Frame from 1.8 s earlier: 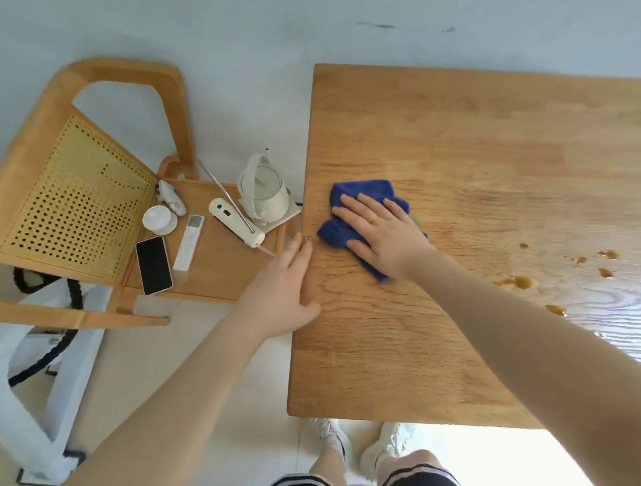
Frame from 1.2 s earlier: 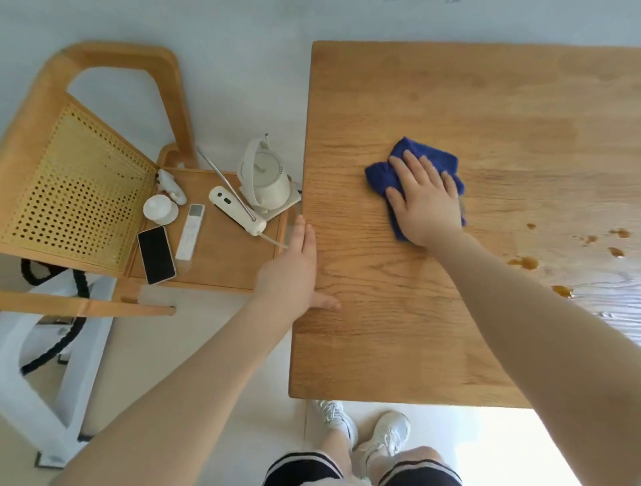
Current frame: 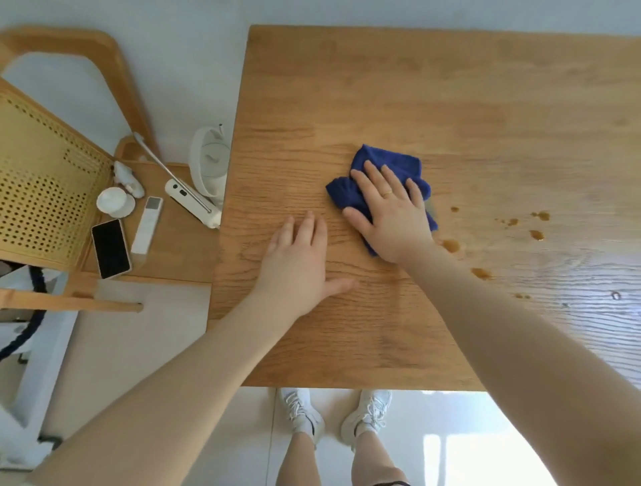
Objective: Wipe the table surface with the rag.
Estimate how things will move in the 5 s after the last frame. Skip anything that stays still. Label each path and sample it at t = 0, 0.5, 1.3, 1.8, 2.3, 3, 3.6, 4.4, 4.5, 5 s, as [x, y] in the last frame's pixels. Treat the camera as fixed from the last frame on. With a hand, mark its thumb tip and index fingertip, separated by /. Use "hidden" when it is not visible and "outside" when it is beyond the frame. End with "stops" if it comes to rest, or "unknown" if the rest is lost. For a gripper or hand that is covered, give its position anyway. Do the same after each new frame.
blue rag: [383, 192] [413, 171] [435, 238] [450, 242] [482, 235] [501, 202] [531, 160] [541, 230] [540, 231] [562, 233]
left hand: [359, 276]/[321, 207] [388, 276]/[342, 202] [383, 274]/[352, 201] [387, 271]/[379, 202] [446, 263]/[423, 181] [443, 264]/[433, 174] [475, 258]/[431, 177] [498, 268]/[469, 191] stops
right hand: [347, 207]/[355, 171] [383, 180]/[384, 150] [415, 264]/[398, 232] [427, 268]/[410, 234] [455, 254]/[446, 220] [469, 209]/[467, 179] [501, 168]/[498, 140] [520, 253]/[500, 222] [525, 256]/[498, 228] [535, 250]/[513, 217]

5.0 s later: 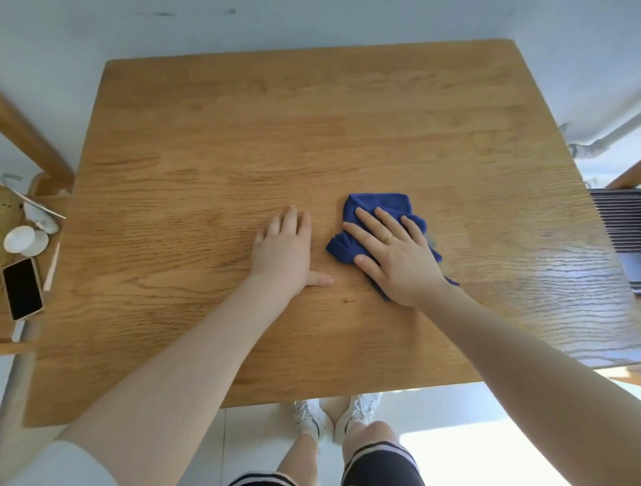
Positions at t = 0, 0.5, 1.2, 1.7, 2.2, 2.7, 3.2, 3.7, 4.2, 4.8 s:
blue rag: [383, 236] [386, 235] [430, 182] [460, 176] [469, 187] [471, 185] [486, 182] [509, 171] [546, 173] [562, 189]
left hand: [335, 274]/[305, 202] [333, 275]/[303, 200] [419, 265]/[376, 205] [419, 270]/[384, 203] [417, 271]/[383, 209] [418, 270]/[383, 208] [456, 258]/[407, 194] [452, 266]/[406, 195] [530, 253]/[479, 194] [535, 280]/[477, 204]
right hand: [354, 256]/[347, 225] [360, 254]/[350, 228] [406, 196]/[393, 171] [433, 189]/[423, 164] [445, 197]/[432, 172] [446, 195]/[436, 168] [457, 190]/[453, 163] [484, 179]/[478, 153] [524, 185]/[512, 159] [548, 204]/[524, 179]

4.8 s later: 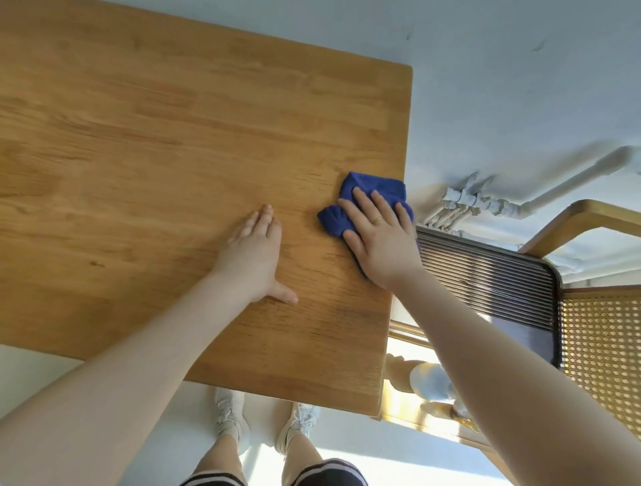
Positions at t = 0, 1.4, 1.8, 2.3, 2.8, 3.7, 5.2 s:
blue rag: [368, 217] [273, 278] [220, 313] [299, 330] [340, 338] [316, 340] [158, 312]
left hand: [301, 299]/[277, 209] [170, 356]/[168, 249] [167, 348]/[166, 249] [216, 351]/[217, 254] [249, 375]/[242, 269] [249, 377]/[244, 271] [90, 330]/[36, 240]
right hand: [344, 228]/[341, 199] [235, 294]/[248, 251] [191, 349]/[192, 309] [268, 346]/[274, 308] [305, 343]/[315, 308] [281, 372]/[280, 325] [122, 336]/[130, 299]

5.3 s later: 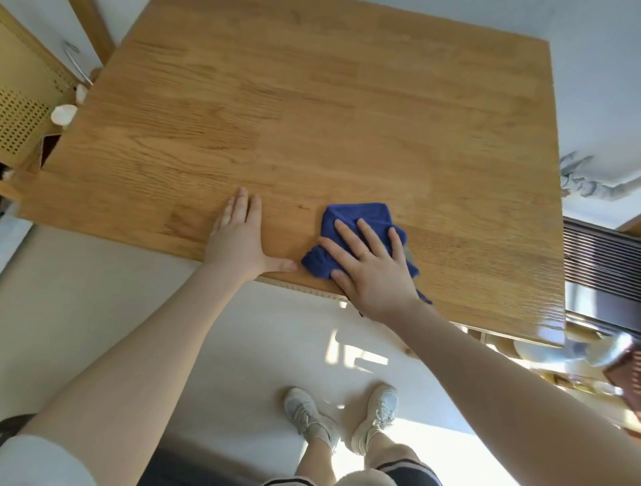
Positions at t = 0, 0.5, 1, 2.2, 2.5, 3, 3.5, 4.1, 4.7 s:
blue rag: [359, 246] [331, 248] [301, 213] [234, 220] [245, 174] [196, 178] [168, 170] [136, 152] [107, 148]
left hand: [300, 264]/[255, 186] [265, 241]/[233, 181] [247, 232]/[189, 185] [183, 205]/[175, 173] [135, 190]/[107, 150] [122, 214]/[108, 166] [116, 220]/[78, 157] [79, 222]/[55, 156] [60, 228]/[47, 153]
right hand: [334, 269]/[325, 242] [315, 284]/[299, 258] [289, 242]/[269, 219] [205, 252]/[209, 232] [211, 184]/[216, 160] [162, 187]/[168, 165] [135, 182]/[141, 159] [102, 168]/[102, 145] [75, 164]/[68, 137]

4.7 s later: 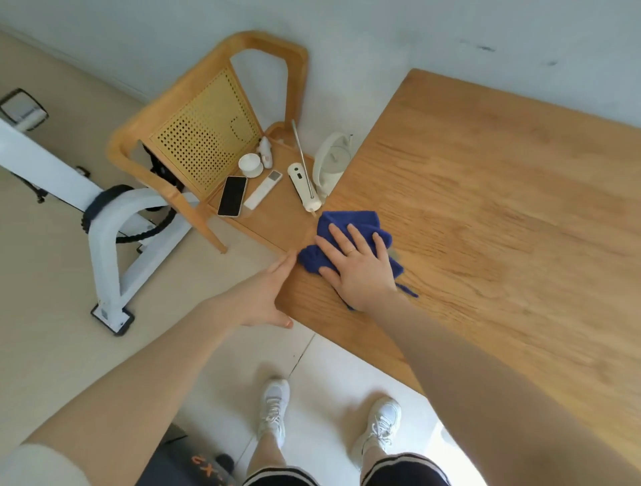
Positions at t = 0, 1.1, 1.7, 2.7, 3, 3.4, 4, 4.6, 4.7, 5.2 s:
blue rag: [350, 252] [360, 234] [409, 263] [394, 120] [411, 88] [389, 100] [397, 126] [400, 107] [385, 130] [366, 142]
left hand: [299, 323]/[297, 245] [281, 226]/[296, 217] [313, 292]/[325, 210] [334, 132]/[347, 121] [341, 103]/[355, 93] [347, 106]/[362, 101] [392, 81]/[424, 70] [393, 82]/[427, 71] [390, 83]/[425, 72] [359, 107]/[392, 97]
right hand: [322, 263]/[317, 233] [327, 229]/[347, 205] [372, 255]/[394, 233] [368, 119]/[379, 106] [387, 93]/[391, 99] [368, 108]/[384, 122] [366, 135]/[400, 112] [379, 104]/[406, 93] [364, 131]/[380, 124] [348, 141]/[354, 157]

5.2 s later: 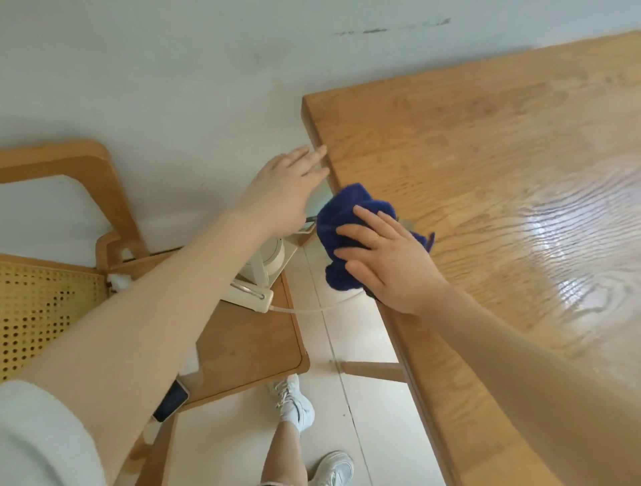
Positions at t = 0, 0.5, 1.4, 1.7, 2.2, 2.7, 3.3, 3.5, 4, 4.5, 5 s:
blue rag: [359, 236] [408, 314] [471, 471] [475, 457] [536, 467] [594, 426] [629, 406] [595, 425] [640, 401] outside outside
left hand: [299, 194]/[331, 155] [337, 316]/[369, 269] [409, 408]/[473, 374] [430, 423]/[453, 390] [458, 472]/[478, 413] [518, 484]/[543, 383] outside/[537, 384] outside/[534, 390] outside [620, 379]/outside [630, 383]/outside
right hand: [347, 258]/[346, 257] [384, 343]/[395, 291] outside/[468, 452] [445, 468]/[480, 433] [523, 458]/[600, 475] [599, 418]/[635, 424] [635, 401]/outside [593, 417]/outside outside outside outside

